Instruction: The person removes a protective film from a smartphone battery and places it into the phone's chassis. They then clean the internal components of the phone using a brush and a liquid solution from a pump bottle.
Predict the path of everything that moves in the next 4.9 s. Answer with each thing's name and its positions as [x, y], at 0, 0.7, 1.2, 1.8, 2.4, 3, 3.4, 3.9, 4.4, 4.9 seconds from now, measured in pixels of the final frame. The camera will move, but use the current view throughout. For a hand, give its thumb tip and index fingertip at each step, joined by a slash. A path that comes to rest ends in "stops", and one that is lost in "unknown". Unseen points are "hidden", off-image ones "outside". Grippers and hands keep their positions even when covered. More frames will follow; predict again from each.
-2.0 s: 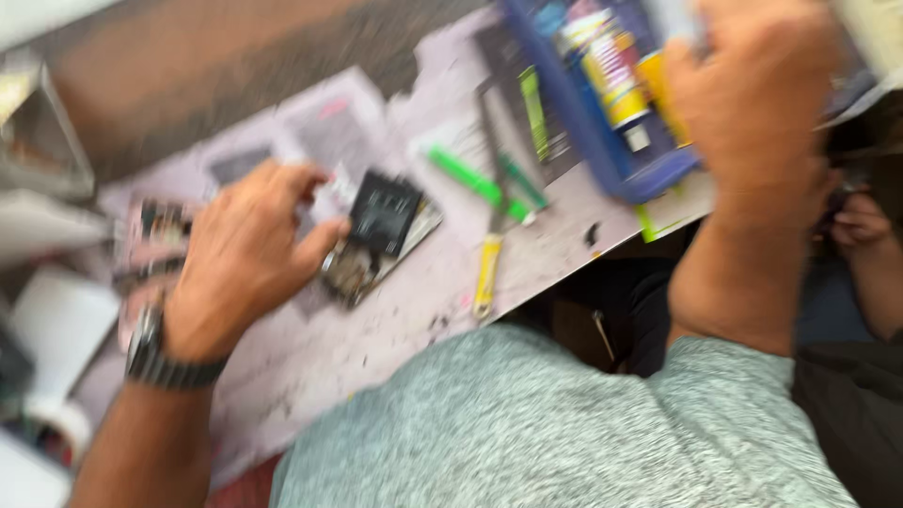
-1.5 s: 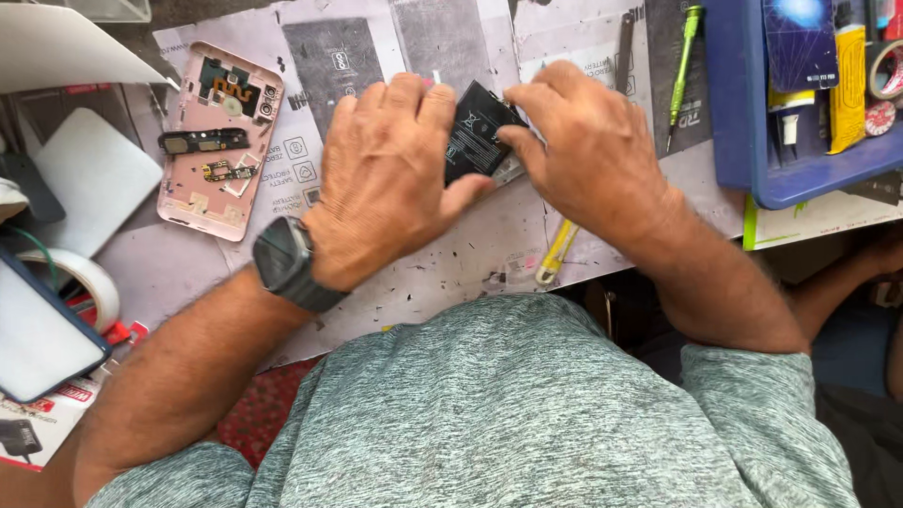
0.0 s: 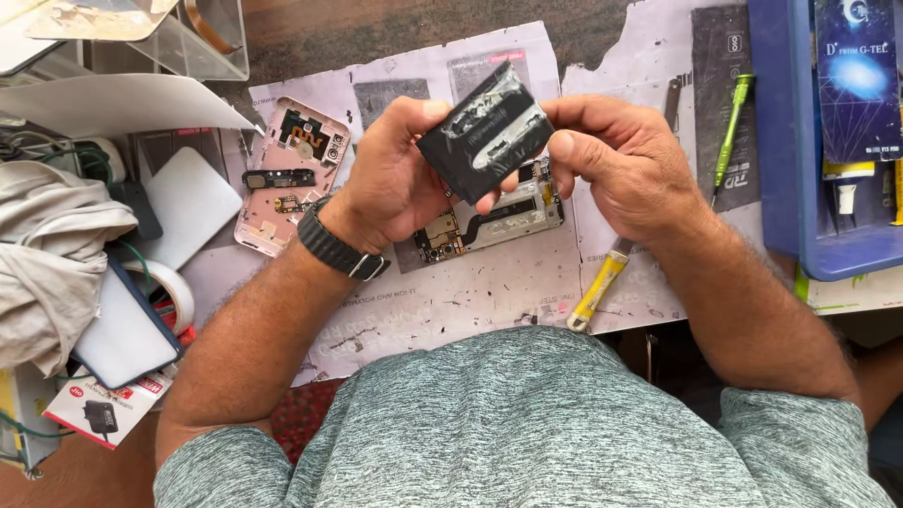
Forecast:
black smartphone battery: [484, 133] [502, 133] [478, 119] [492, 133] [490, 135] [495, 147] [494, 138] [495, 156] stops
left hand: [435, 100]/[510, 129] [486, 154]/[496, 133] [458, 128]/[476, 119] [473, 132]/[484, 138] [483, 149]/[482, 135] [490, 160]/[493, 141] [487, 153]/[490, 134] [488, 172]/[493, 157] [492, 171]/[495, 153] [480, 164]/[484, 152]
right hand: [558, 144]/[530, 120] [564, 146]/[556, 137] [576, 148]/[564, 135] [580, 146]/[577, 125] [531, 162]/[525, 137] [543, 117]/[532, 126] [518, 163]/[522, 136] [546, 133]/[532, 126] [535, 136]/[526, 129] [572, 134]/[537, 124]

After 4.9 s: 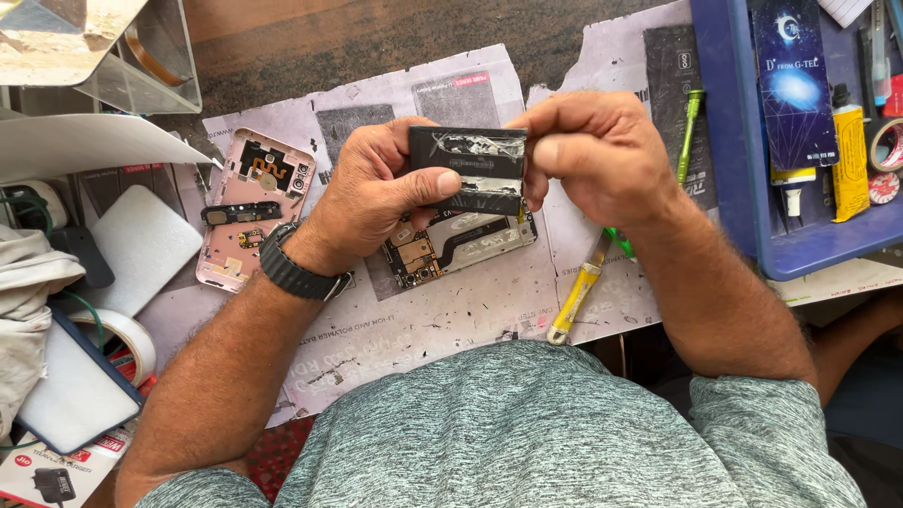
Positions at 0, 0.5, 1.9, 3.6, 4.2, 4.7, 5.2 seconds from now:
black smartphone battery: [467, 168] [469, 166] [480, 178] hidden [577, 142] stops
opened smartphone chassis: [460, 241] [460, 241] [460, 241] [445, 250] [450, 263] [469, 233] [460, 240]
left hand: [456, 179]/[458, 166] [456, 171]/[458, 149] [481, 208]/[479, 170] [407, 317]/[399, 242] [407, 306]/[403, 251] [401, 291]/[351, 230] [449, 273]/[489, 227]
right hand: [546, 148]/[510, 138] [541, 133]/[511, 135] [492, 176]/[492, 161] unknown

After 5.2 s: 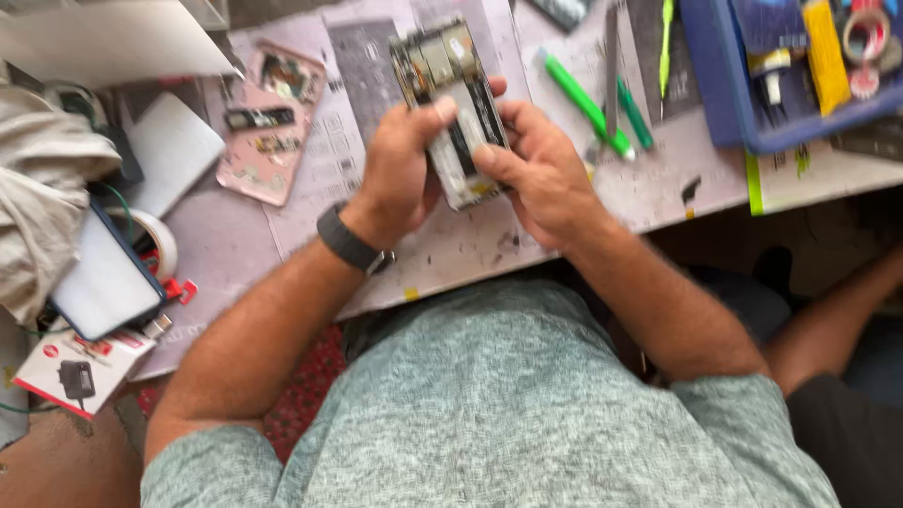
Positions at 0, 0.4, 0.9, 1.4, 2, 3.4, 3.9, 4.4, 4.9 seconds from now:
opened smartphone chassis: [454, 113] [450, 147] [436, 159] [436, 159] [449, 146] [442, 140] [444, 143] stops
left hand: [445, 111]/[479, 83] [421, 119]/[482, 114] [374, 124]/[455, 119] [382, 122]/[456, 124] [378, 97]/[461, 98] [369, 91]/[468, 96] [369, 98]/[468, 103] [374, 97]/[466, 108] [385, 106]/[466, 109]
right hand: [483, 147]/[473, 114] [511, 195]/[514, 184] [485, 220]/[491, 212] [467, 211]/[470, 207] [452, 234]/[440, 178] [477, 255]/[460, 171] [505, 182]/[508, 136] [487, 192]/[490, 168] [479, 195]/[482, 179]

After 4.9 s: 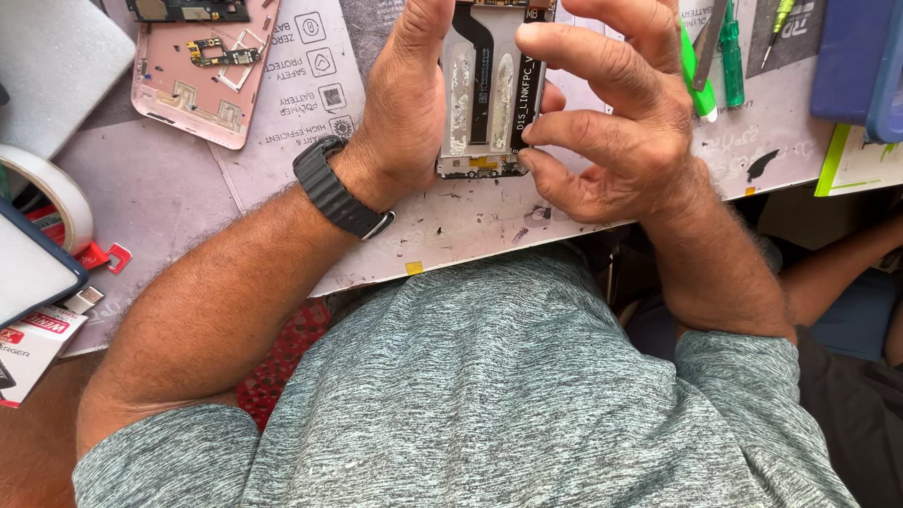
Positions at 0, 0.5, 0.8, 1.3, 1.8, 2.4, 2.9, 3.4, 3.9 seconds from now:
opened smartphone chassis: [490, 76] [484, 72] [484, 72] [477, 55] [491, 80] [486, 72] [514, 84] [515, 73] [520, 72]
left hand: [422, 2]/[531, 16] outside/[524, 11] outside/[529, 24] outside/[530, 0] [394, 0]/[540, 29] outside/[529, 8] [519, 113]/[556, 70] [519, 87]/[557, 41] [516, 87]/[560, 46]
right hand: [525, 147]/[536, 129] [547, 158]/[552, 137] [520, 168]/[537, 145] [688, 67]/[723, 44] [558, 31]/outside [519, 138]/[543, 94] [553, 63]/outside [605, 22]/outside [599, 17]/outside

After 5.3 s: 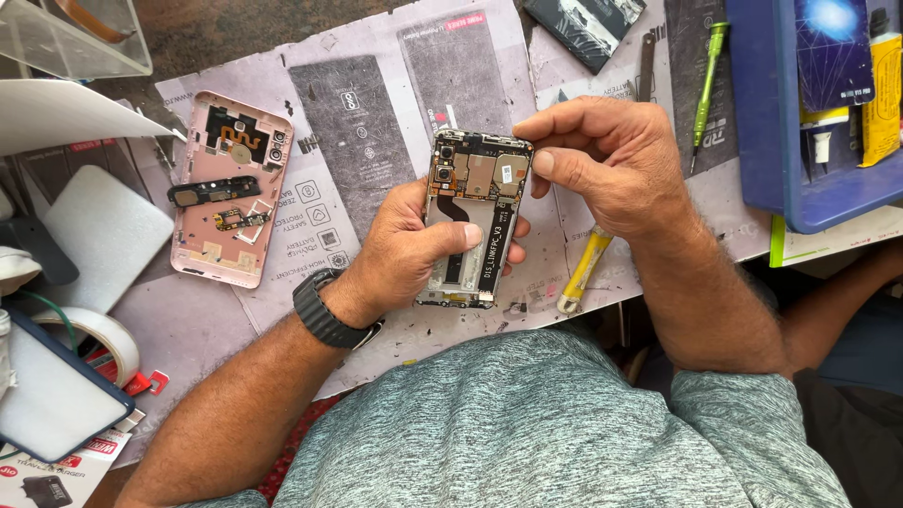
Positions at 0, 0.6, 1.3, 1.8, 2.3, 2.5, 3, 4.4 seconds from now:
opened smartphone chassis: [473, 219] [437, 177] [440, 121] [442, 112] [440, 163] [455, 183] [445, 192] [424, 186]
left hand: [469, 232]/[505, 188] [376, 213]/[440, 113] [398, 151]/[348, 87] [400, 143]/[352, 77] [454, 220]/[435, 136] [448, 197]/[466, 151] [427, 193]/[383, 109] [372, 131]/[365, 95]
right hand: [543, 160]/[526, 132] [480, 278]/[485, 146] [499, 192]/[472, 160] [506, 175]/[480, 147] [476, 249]/[472, 204] [491, 191]/[507, 180] [521, 124]/[542, 126] [444, 329]/[436, 322]

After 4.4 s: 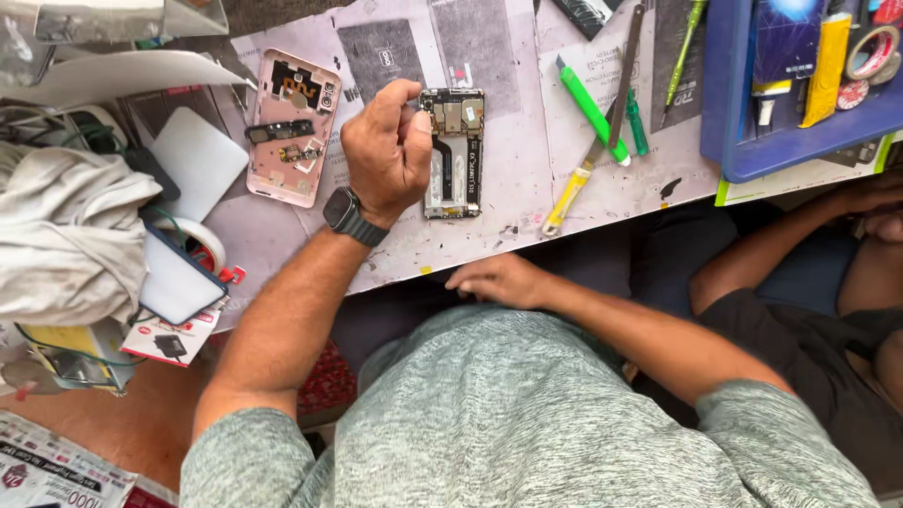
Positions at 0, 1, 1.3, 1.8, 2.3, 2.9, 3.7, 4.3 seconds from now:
left hand: [418, 112]/[416, 85] [402, 104]/[397, 76] [398, 114]/[394, 97] [406, 112]/[402, 122] [434, 151]/[438, 147] [450, 146]/[446, 144] [455, 151]/[446, 154] [442, 150]/[427, 156]
right hand: [459, 290]/[452, 286] [500, 198]/[506, 197] [595, 327]/[575, 317] [475, 105]/[476, 89] [457, 156]/[478, 111] [393, 234]/[394, 197] [521, 125]/[489, 147] [417, 274]/[397, 220]

